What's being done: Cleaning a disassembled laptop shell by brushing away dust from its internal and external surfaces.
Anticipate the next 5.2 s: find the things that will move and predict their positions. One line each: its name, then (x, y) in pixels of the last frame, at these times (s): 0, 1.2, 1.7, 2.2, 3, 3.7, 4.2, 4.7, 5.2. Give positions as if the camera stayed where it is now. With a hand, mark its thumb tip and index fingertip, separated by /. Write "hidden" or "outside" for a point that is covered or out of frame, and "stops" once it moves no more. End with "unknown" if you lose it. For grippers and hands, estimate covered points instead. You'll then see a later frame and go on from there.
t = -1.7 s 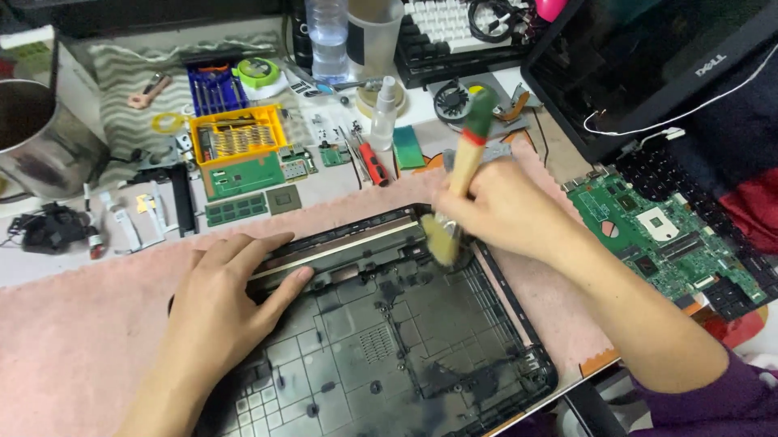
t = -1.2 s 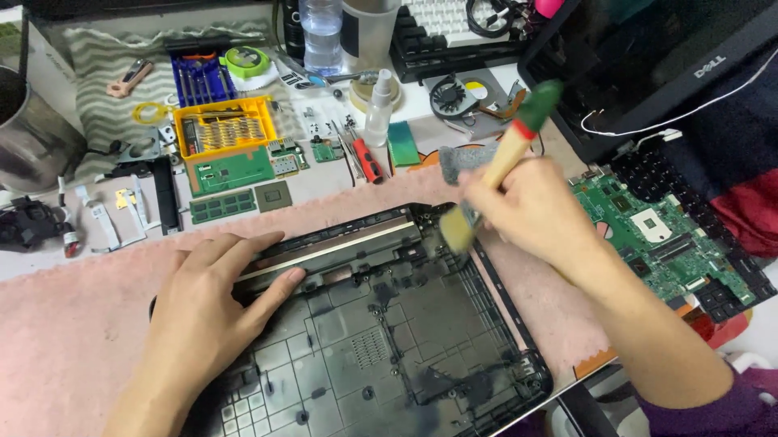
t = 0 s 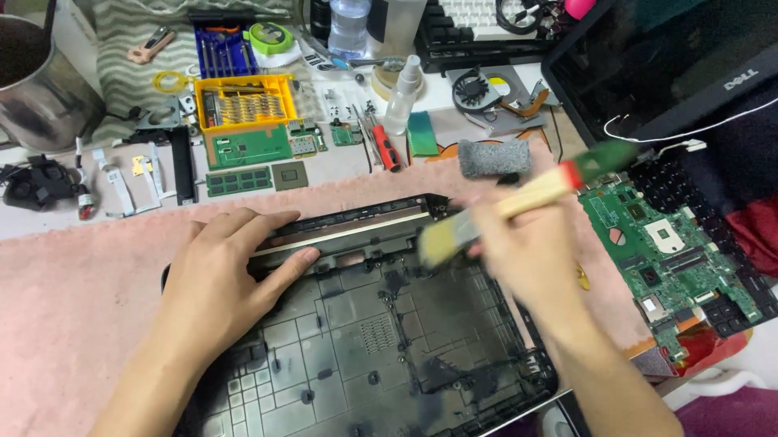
black laptop bottom shell: (360, 337) (363, 351) (359, 353) (364, 354) (361, 357) (359, 352) (364, 353) stops
wooden brush with green-tipped handle: (526, 200) (512, 248) (542, 218) (501, 226) (407, 264) (432, 258) (456, 275) (466, 283) (481, 281)
left hand: (310, 256)/(291, 217) (307, 271)/(291, 234) (309, 270)/(291, 232) (311, 269)/(292, 231) (310, 267)/(294, 230) (312, 267)/(295, 230) (311, 267)/(294, 233) stops
right hand: (470, 206)/(454, 203) (435, 264)/(438, 244) (460, 246)/(466, 233) (425, 254)/(430, 252) (333, 293)/(344, 282) (365, 282)/(383, 268) (395, 279)/(398, 274) (397, 290)/(401, 291) (412, 292)/(418, 290)

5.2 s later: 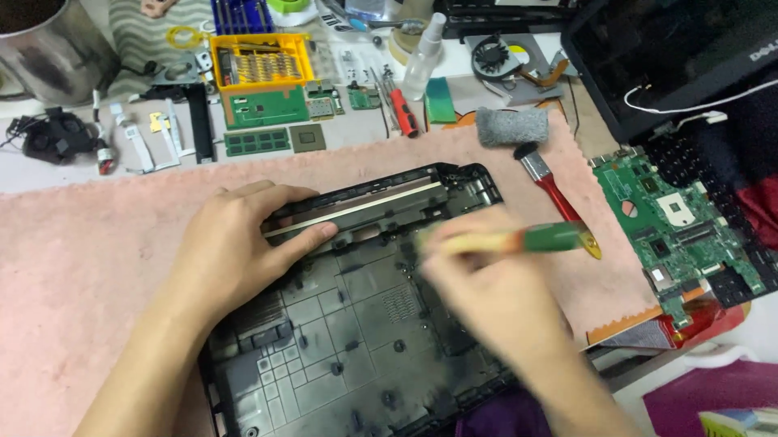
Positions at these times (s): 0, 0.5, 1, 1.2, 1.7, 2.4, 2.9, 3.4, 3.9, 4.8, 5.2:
black laptop bottom shell: (383, 307) (379, 308) (380, 307) (381, 307) (381, 309) (381, 307) (384, 308) (389, 318) (379, 305) (354, 258) (356, 259)
wooden brush with green-tipped handle: (501, 243) (524, 222) (539, 172) (535, 165) (525, 173) (538, 181) (506, 205) (446, 235) (494, 220) (608, 195) (507, 224)
left hand: (331, 231)/(310, 198) (329, 232)/(311, 201) (329, 233)/(310, 202) (330, 232)/(310, 202) (329, 233)/(309, 202) (330, 233)/(310, 199) (330, 231)/(310, 198) (329, 230)/(317, 201) (218, 267)/(154, 245) (155, 274)/(184, 266) (162, 278)/(187, 272)
right hand: (432, 253)/(438, 251) (476, 228)/(475, 231) (496, 203)/(509, 221) (495, 193)/(497, 220) (472, 196)/(485, 212) (456, 211)/(450, 220) (425, 232)/(422, 237) (366, 264)/(377, 268) (431, 251)/(431, 250) (528, 207)/(526, 177) (448, 246)/(445, 237)

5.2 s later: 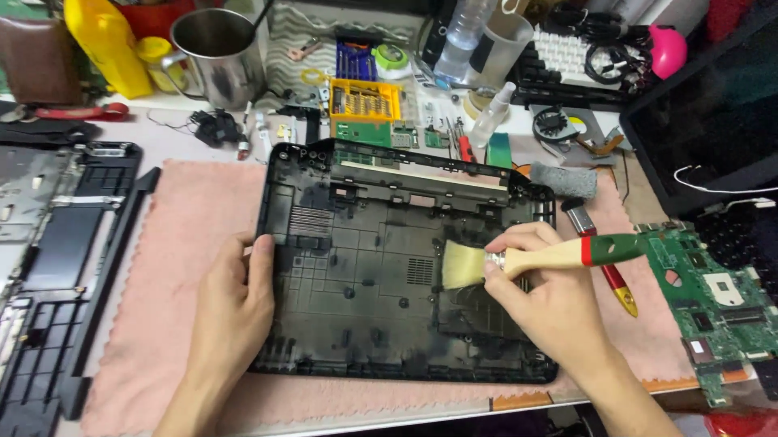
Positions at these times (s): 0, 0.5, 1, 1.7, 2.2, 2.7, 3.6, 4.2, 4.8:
wooden brush with green-tipped handle: (545, 257) (574, 288) (529, 276) (512, 303) (521, 313) (543, 315) (587, 340) (528, 337) (566, 342)
left hand: (264, 241)/(277, 244) (262, 242)/(270, 252) (265, 242)/(281, 252) (264, 243)/(278, 243) (265, 242)/(278, 255) (264, 242)/(273, 264) (264, 240)/(271, 261) (263, 241)/(273, 257) (264, 241)/(272, 267)
right hand: (488, 267)/(487, 260) (495, 279)/(491, 269) (468, 296)/(474, 308) (465, 334)/(479, 334) (488, 347)/(507, 350) (502, 328)/(502, 336) (535, 351)/(509, 351) (489, 333)/(490, 356) (524, 355)/(530, 371)

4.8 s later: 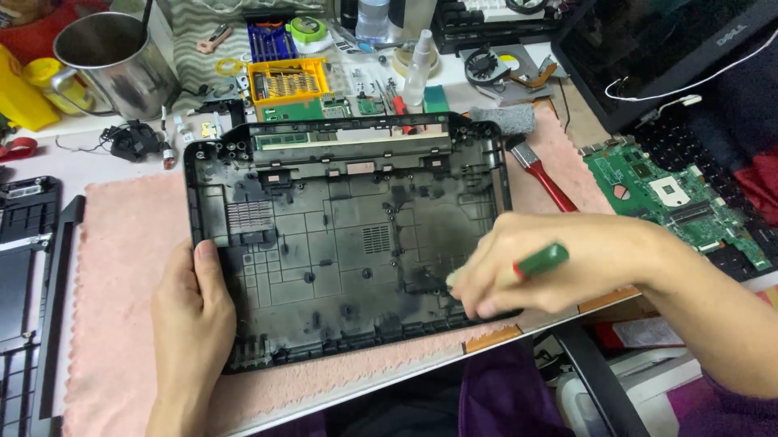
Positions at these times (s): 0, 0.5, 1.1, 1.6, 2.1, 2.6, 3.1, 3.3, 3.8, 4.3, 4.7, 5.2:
black laptop bottom shell: (357, 238) (356, 236) (355, 235) (361, 221) (348, 204) (350, 207) (351, 201) (351, 197) (336, 204) (323, 187) (264, 166) (286, 186)
wooden brush with green-tipped handle: (508, 273) (530, 248) (492, 265) (575, 245) (430, 306) (389, 345) (365, 368) (345, 270) (281, 273) (487, 283) (584, 221) (498, 235)
left hand: (206, 246)/(223, 269) (204, 245)/(222, 269) (202, 244)/(215, 277) (193, 245)/(222, 255) (185, 253)/(214, 254) (179, 252)/(209, 248) (164, 263)/(193, 241) (163, 262)/(186, 233) (116, 295)/(170, 233) (146, 262)/(176, 246) (103, 277)/(156, 282) (136, 277)/(173, 294)
right hand: (471, 295)/(481, 308) (496, 262)/(496, 266) (462, 277)/(439, 276) (488, 238)/(489, 205) (407, 305)/(391, 294) (359, 348)/(352, 344) (319, 360)/(311, 342) (303, 265)/(275, 240) (239, 256)/(190, 241) (429, 285)/(412, 256) (527, 198)/(534, 178) (460, 215)/(458, 209)

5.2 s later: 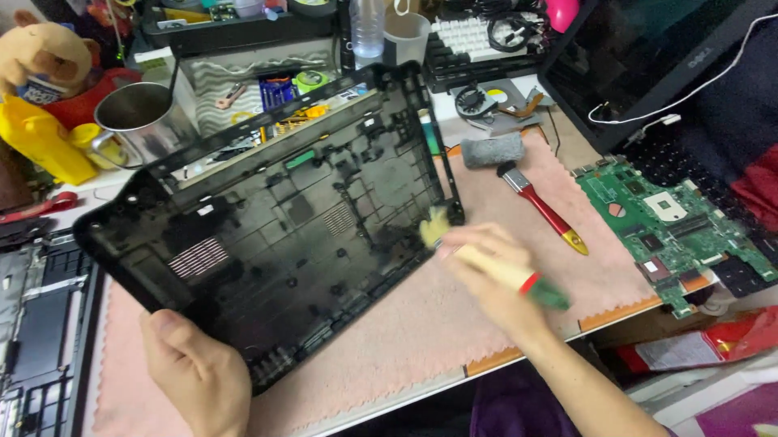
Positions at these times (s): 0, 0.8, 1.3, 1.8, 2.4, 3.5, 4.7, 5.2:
black laptop bottom shell: (292, 228) (292, 229) (307, 226) (314, 223) (319, 228) (324, 217) (306, 226) (311, 216)
wooden brush with green-tipped handle: (494, 265) (508, 247) (471, 287) (505, 271) (418, 343) (405, 311) (494, 224) (609, 199)
left hand: (156, 320)/(190, 334) (167, 324)/(194, 334) (177, 329)/(204, 307) (184, 332)/(218, 326) (186, 333)/(203, 294) (183, 317)/(216, 293) (172, 318)/(206, 313) (140, 293)/(179, 257)
right hand: (456, 247)/(454, 241) (451, 255)/(446, 250) (419, 302)/(413, 287) (439, 274)/(437, 265) (351, 362)/(347, 356) (350, 328)/(351, 330) (480, 242)/(468, 249) (582, 167)/(552, 182)

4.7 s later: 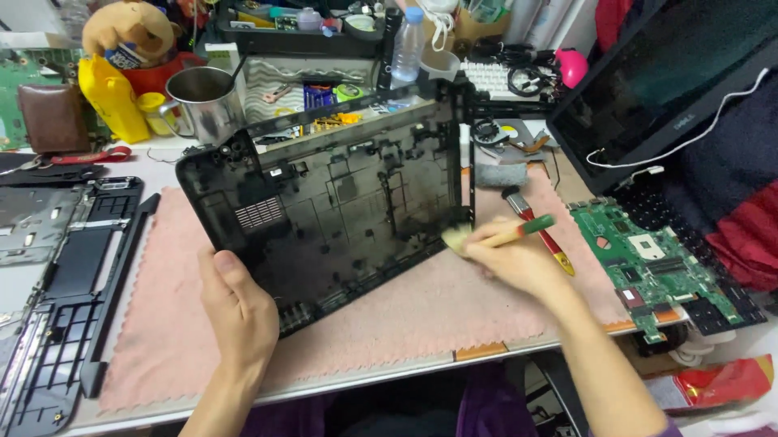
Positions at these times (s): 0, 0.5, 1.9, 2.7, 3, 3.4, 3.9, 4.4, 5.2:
black laptop bottom shell: (343, 204) (347, 198) (350, 194) (343, 178) (356, 166) (379, 133) (363, 147) (349, 184) (356, 201)
wooden brush with green-tipped handle: (500, 237) (602, 225) (499, 264) (512, 249) (510, 252) (432, 320) (423, 348) (598, 266) (630, 253)
left hand: (221, 256)/(244, 263) (197, 232)/(227, 214) (221, 249)/(251, 254) (211, 254)/(239, 242) (240, 258)/(259, 244) (274, 236)/(292, 225) (249, 235)/(274, 220) (192, 219)/(228, 199) (184, 227)/(217, 216)
right hand: (485, 251)/(474, 256) (582, 194)/(556, 205) (454, 255)/(455, 254) (478, 230)/(481, 221) (473, 239)/(467, 236) (395, 305)/(391, 306) (371, 346)/(368, 343) (556, 250)/(552, 247) (609, 224)/(590, 233)

